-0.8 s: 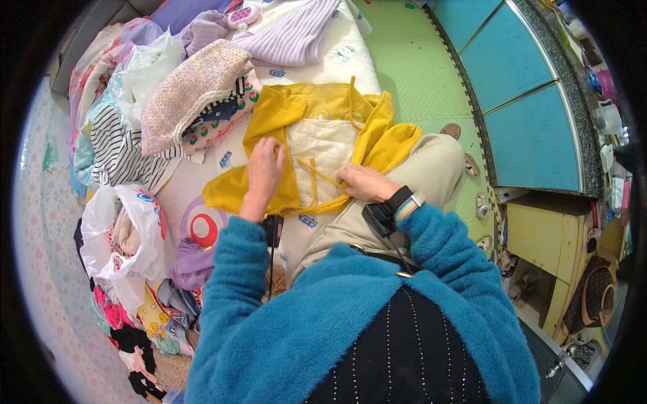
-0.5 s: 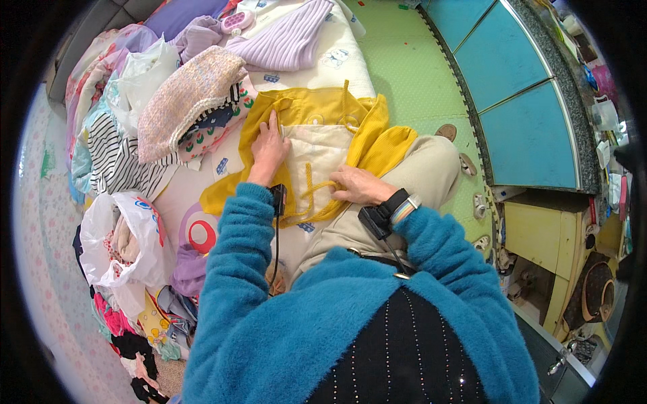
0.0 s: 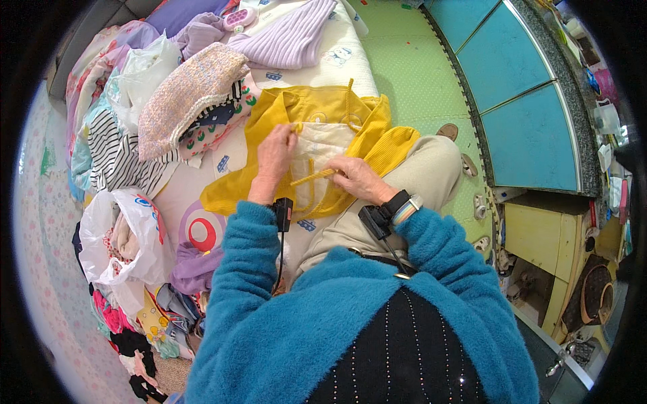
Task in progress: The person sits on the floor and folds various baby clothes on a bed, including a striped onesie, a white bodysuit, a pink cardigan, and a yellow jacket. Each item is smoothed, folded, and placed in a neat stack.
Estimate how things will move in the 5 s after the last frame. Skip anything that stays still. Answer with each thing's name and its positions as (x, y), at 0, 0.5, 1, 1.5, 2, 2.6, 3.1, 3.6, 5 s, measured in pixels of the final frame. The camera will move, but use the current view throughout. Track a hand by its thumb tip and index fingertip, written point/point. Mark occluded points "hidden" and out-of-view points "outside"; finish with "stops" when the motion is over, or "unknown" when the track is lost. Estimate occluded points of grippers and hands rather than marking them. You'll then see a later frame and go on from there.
left hand: (291, 134)/(289, 125) (282, 158)/(279, 152) (316, 195)/(314, 194) (327, 188)/(326, 182) (310, 215)/(308, 214) (301, 200)/(298, 199) (279, 191)/(277, 187) (283, 167)/(289, 159) (285, 182)/(286, 176)
right hand: (330, 175)/(329, 172) (337, 159)/(337, 161) (337, 175)/(324, 165) (357, 140)/(352, 134) (344, 152)/(340, 146) (340, 145)/(341, 136) (294, 204)/(292, 202) (291, 210)/(288, 203) (295, 197)/(295, 190)

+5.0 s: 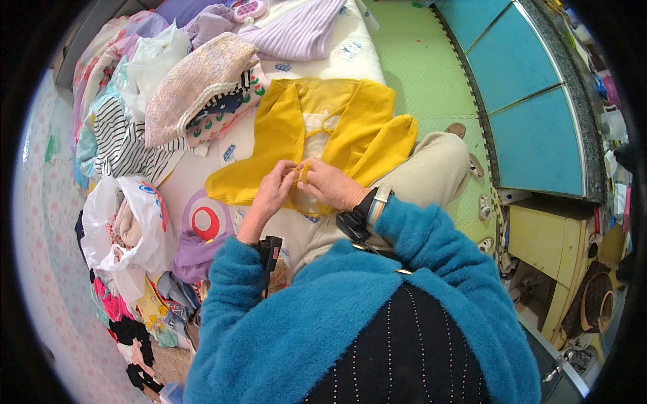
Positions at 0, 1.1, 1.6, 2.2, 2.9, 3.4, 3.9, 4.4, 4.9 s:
yellow baby smock: (317, 145) (317, 145) (318, 144) (317, 144) (317, 147) (318, 112) (339, 9) (364, 34) (367, 39)
left hand: (291, 172)/(292, 167) (284, 172)/(284, 175) (287, 179)/(288, 182) (306, 188)/(304, 180) (276, 227)/(271, 215) (244, 127)/(249, 119) outside outside outside
right hand: (301, 187)/(301, 181) (304, 186)/(312, 181) (313, 175)/(314, 167) (325, 171)/(315, 155) (349, 201)/(337, 190) (371, 93)/(369, 86) outside outside outside

